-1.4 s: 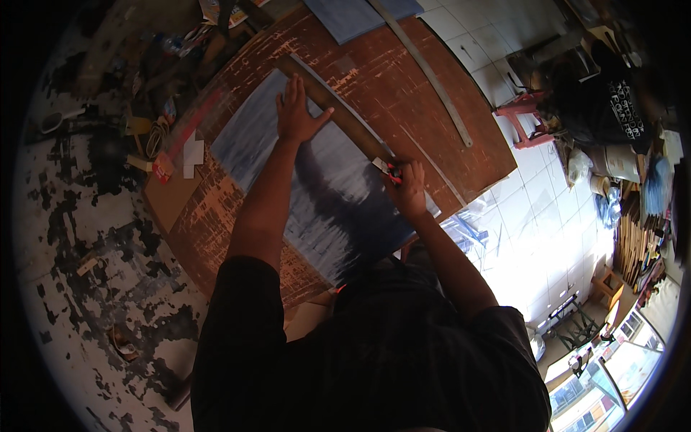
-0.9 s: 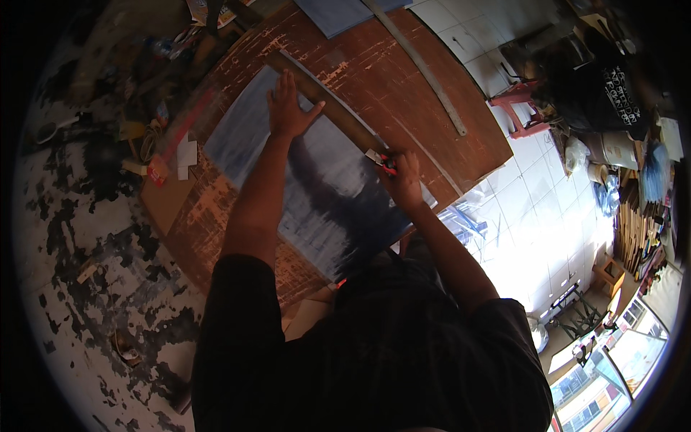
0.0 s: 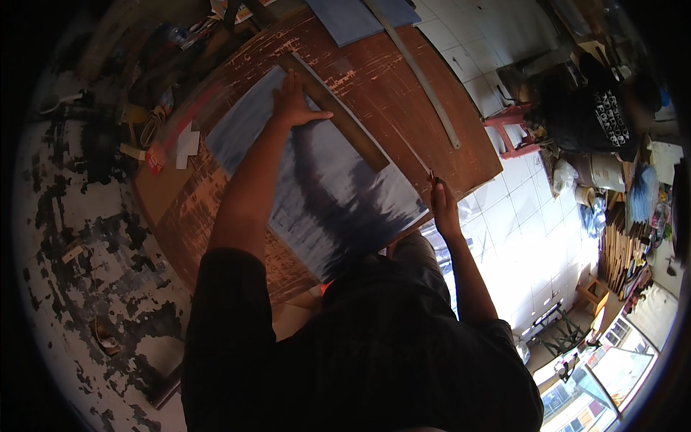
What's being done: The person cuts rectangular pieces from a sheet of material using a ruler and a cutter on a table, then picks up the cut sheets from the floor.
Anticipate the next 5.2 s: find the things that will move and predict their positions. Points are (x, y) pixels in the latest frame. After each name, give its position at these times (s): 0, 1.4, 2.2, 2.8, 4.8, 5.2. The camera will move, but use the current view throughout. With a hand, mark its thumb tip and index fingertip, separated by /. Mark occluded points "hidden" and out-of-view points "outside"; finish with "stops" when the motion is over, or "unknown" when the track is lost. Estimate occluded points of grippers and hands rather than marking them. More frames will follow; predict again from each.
red utility cutter: (433, 180) (296, 59) (338, 99) (386, 155) (298, 57) (296, 58)
left hand: (329, 118)/(295, 72) (332, 121)/(301, 82) (331, 121)/(296, 76) (329, 121)/(295, 76) (339, 132)/(306, 82) unknown
right hand: (433, 186)/(434, 181) (298, 71)/(306, 68) (338, 110)/(345, 106) (385, 163)/(396, 164) (302, 71)/(308, 66) (299, 68)/(306, 67)

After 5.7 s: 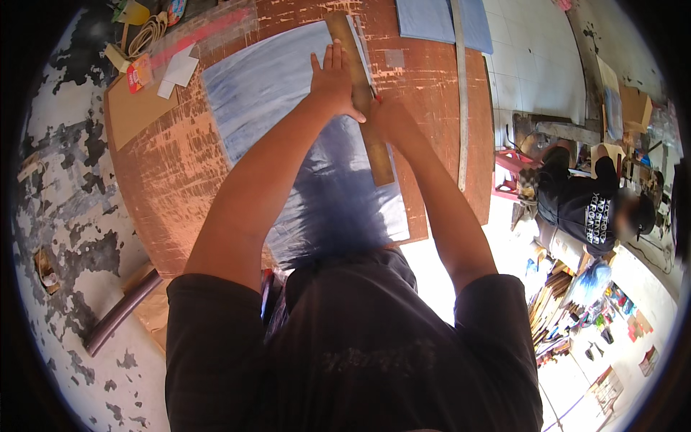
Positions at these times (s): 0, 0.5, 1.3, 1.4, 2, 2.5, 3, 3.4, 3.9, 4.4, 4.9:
red utility cutter: (376, 96) (397, 180) (350, 19) (349, 19) (384, 122) (397, 149) (354, 18) (358, 25) (397, 173) (379, 70) (357, 22)
right hand: (369, 112)/(377, 111) (396, 186)/(404, 195) (342, 37)/(355, 33) (339, 28)/(354, 34) (379, 127)/(384, 133) (392, 155)/(402, 159) (347, 27)/(355, 29) (353, 41)/(362, 41) (395, 178)/(403, 185) (380, 76)/(386, 86) (351, 30)/(358, 33)

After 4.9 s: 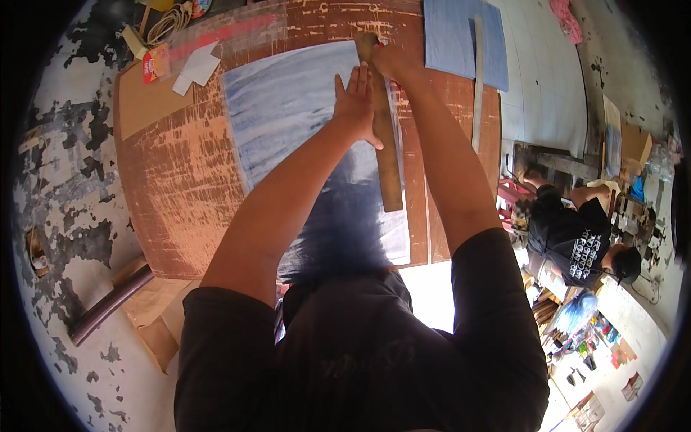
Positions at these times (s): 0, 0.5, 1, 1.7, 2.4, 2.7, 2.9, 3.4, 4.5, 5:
red utility cutter: (380, 45) (404, 193) (406, 119) (380, 58) (408, 183) (384, 53) (374, 43) (391, 120) (389, 56) (373, 46)
right hand: (374, 53)/(379, 56) (403, 198)/(409, 206) (404, 123)/(405, 134) (377, 69)/(382, 82) (407, 185)/(416, 199) (375, 61)/(381, 62) (367, 53)/(373, 53) (378, 130)/(388, 132) (377, 66)/(384, 63) (362, 64)/(370, 62)

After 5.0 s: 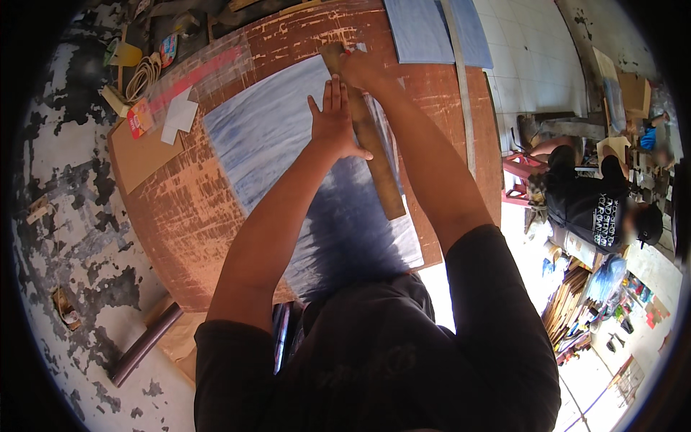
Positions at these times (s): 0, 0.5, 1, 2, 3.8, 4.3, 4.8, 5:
red utility cutter: (347, 53) (384, 137) (407, 203) (352, 63) (363, 90) (404, 192) (358, 58) (347, 51)
right hand: (340, 74)/(348, 70) (373, 156)/(382, 150) (410, 212)/(413, 217) (351, 80)/(357, 83) (359, 113)/(363, 106) (403, 201)/(410, 207) (352, 72)/(358, 70) (342, 66)/(348, 63)

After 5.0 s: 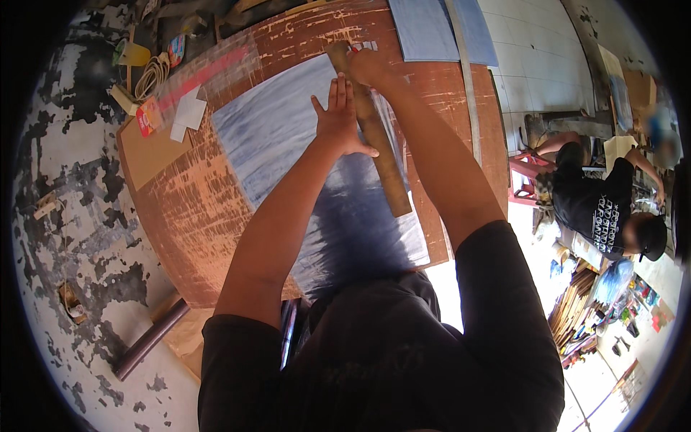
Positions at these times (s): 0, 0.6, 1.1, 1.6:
wide brass-colored ruler: (373, 127) (373, 129) (369, 137) (374, 192)
red utility cutter: (353, 50) (395, 145) (446, 197) (433, 249)
left hand: (370, 157)/(348, 82) (372, 154)/(349, 81) (367, 160)/(345, 88) (373, 215)/(351, 152)
right hand: (349, 65)/(354, 61) (392, 163)/(398, 162) (432, 211)/(443, 205) (413, 260)/(426, 255)

